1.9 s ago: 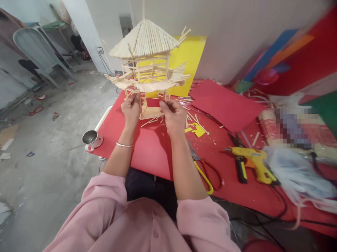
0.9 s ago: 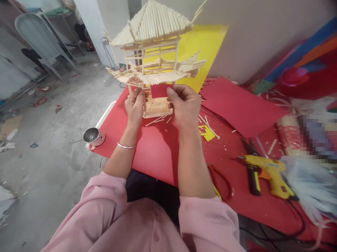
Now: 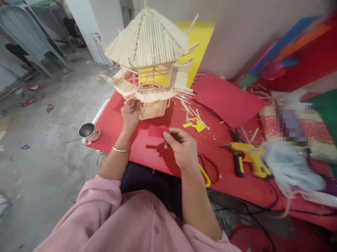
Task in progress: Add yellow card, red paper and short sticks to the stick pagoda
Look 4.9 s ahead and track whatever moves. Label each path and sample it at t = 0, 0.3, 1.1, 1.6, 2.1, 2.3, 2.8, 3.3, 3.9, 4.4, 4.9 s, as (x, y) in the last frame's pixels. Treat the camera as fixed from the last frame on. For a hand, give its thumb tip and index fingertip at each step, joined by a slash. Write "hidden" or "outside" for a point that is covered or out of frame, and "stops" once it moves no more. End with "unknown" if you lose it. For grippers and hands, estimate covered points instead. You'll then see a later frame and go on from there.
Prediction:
wooden stick pagoda: (149, 69) (147, 81) stops
small red paper piece: (157, 132) (174, 143) (165, 159) (172, 163) (170, 162) (164, 159) (177, 173) (177, 172) (173, 167) (176, 177) (174, 178)
scissors with yellow and red handles: (204, 167) (204, 167) (194, 158) (192, 202) (182, 194) (196, 201) (200, 214) (203, 212) (193, 210) (197, 214) (196, 213)
left hand: (141, 102)/(138, 109) (139, 114)/(139, 119) (172, 163)/(161, 156) (173, 162)/(161, 160) (170, 161)/(157, 158) (169, 163)/(158, 154) (180, 180)/(172, 167) (180, 177)/(175, 166) (176, 172)/(165, 161) (179, 181)/(167, 171) (178, 181)/(166, 173)
right hand: (164, 132)/(166, 132) (178, 147)/(182, 146) (201, 167)/(202, 152) (178, 200)/(180, 176) (175, 195)/(171, 172) (188, 206)/(181, 176) (197, 225)/(181, 192) (199, 224)/(184, 192) (190, 219)/(178, 185) (193, 226)/(178, 191) (192, 224)/(178, 191)

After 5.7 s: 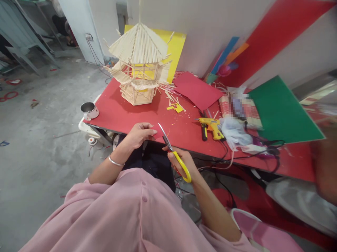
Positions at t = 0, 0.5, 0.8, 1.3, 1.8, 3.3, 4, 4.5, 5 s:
small red paper piece: (158, 132) (159, 132) (158, 137) (157, 138) (157, 138) (156, 138) (167, 135) (162, 129) (164, 129)
scissors with yellow and red handles: (172, 150) (177, 150) (177, 151) (178, 151) (177, 151) (180, 148) (189, 130) (177, 151) (176, 149)
left hand: (159, 132)/(152, 130) (160, 131)/(152, 130) (159, 138)/(156, 138) (157, 140)/(152, 137) (157, 140)/(152, 137) (157, 141)/(151, 137) (169, 129)/(160, 129) (162, 128)/(154, 126) (166, 130)/(156, 127)
right hand: (168, 151)/(163, 151) (175, 153)/(166, 146) (180, 154)/(164, 148) (181, 154)/(166, 152) (178, 153)/(165, 152) (174, 150)/(170, 148) (173, 126)/(182, 123) (177, 153)/(165, 148) (176, 150)/(166, 150)

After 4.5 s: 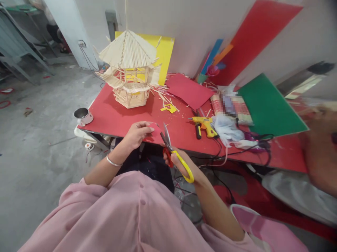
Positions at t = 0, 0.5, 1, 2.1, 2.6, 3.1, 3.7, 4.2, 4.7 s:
small red paper piece: (155, 130) (157, 131) (156, 132) (155, 132) (155, 132) (159, 132) (156, 129) (156, 128) (145, 113)
scissors with yellow and red handles: (172, 151) (171, 149) (171, 149) (170, 150) (170, 150) (173, 126) (180, 130) (170, 145) (172, 144)
left hand: (156, 129)/(148, 128) (159, 131)/(150, 129) (158, 131)/(150, 130) (157, 131)/(149, 129) (156, 132)/(148, 129) (162, 132)/(157, 128) (158, 126)/(150, 128) (158, 126)/(150, 128) (147, 116)/(140, 117)
right hand: (171, 154)/(161, 149) (170, 150)/(161, 151) (168, 151)/(160, 148) (166, 151)/(159, 148) (165, 150)/(160, 150) (161, 129)/(166, 120) (168, 129)/(170, 125) (168, 146)/(159, 142) (165, 143)/(170, 136)

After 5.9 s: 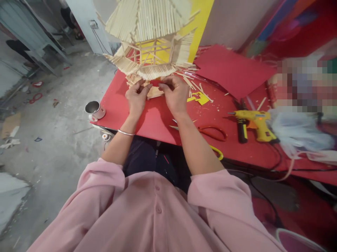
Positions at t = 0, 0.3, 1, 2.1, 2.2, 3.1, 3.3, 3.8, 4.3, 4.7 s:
small red paper piece: (155, 83) (155, 82) (154, 82) (153, 82) (153, 81) (168, 117) (166, 112) (180, 122) (180, 123) (187, 134)
scissors with yellow and red handles: (204, 138) (204, 138) (204, 138) (204, 138) (204, 138) (195, 138) (202, 137) (195, 156) (191, 155) (228, 136)
left hand: (151, 84)/(147, 82) (150, 83)/(147, 83) (151, 80)/(148, 85) (151, 79)/(148, 85) (151, 79)/(148, 85) (172, 116)/(162, 116) (167, 111)/(159, 114) (181, 119)/(172, 123) (183, 123)/(171, 124) (195, 137)/(189, 130)
right hand: (160, 81)/(159, 83) (161, 80)/(159, 83) (159, 77)/(159, 80) (156, 75)/(159, 82) (156, 76)/(158, 82) (208, 146)/(202, 127) (207, 140)/(212, 126) (190, 158)/(177, 146) (187, 157)/(174, 145) (198, 135)/(208, 120)

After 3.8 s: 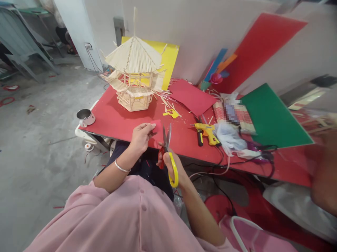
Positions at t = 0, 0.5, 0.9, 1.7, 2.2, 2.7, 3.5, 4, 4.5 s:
small red paper piece: (156, 127) (156, 128) (161, 136) (159, 134) (158, 135) (157, 136) (157, 136) (157, 136) (158, 131)
scissors with yellow and red handles: (167, 152) (164, 151) (184, 136) (174, 157) (171, 155) (168, 153) (169, 153) (169, 152) (165, 155)
left hand: (157, 124)/(151, 128) (158, 127)/(151, 129) (166, 138)/(163, 133) (159, 130)/(153, 131) (160, 131)/(153, 132) (159, 132)/(152, 132) (159, 132)/(152, 132) (158, 132)/(151, 133) (157, 129)/(150, 129)
right hand: (164, 154)/(156, 148) (162, 153)/(154, 147) (168, 136)/(175, 127) (171, 159)/(162, 154) unknown

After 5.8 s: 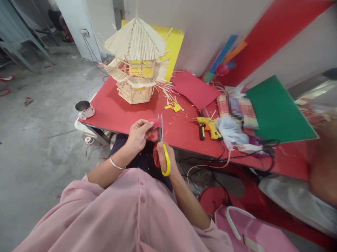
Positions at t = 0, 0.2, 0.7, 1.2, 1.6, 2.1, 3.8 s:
wooden stick pagoda: (136, 62) (136, 62) (136, 62) (136, 62) (139, 59) (138, 51) (134, 43)
small red paper piece: (155, 123) (155, 124) (145, 109) (142, 98) (143, 94) (140, 83) (137, 67)
scissors with yellow and red handles: (162, 143) (162, 144) (171, 134) (181, 135) stops
left hand: (156, 121)/(147, 126) (156, 121)/(147, 125) (145, 109)/(140, 111) (140, 98)/(138, 99) (130, 88)/(127, 92) (130, 80)/(130, 87) (132, 65)/(130, 73)
right hand: (159, 142)/(151, 143) (159, 143)/(151, 144) (174, 134)/(177, 129) (145, 97)/(146, 99) (146, 94)/(147, 96) (144, 83)/(144, 86) (139, 62)/(141, 66)

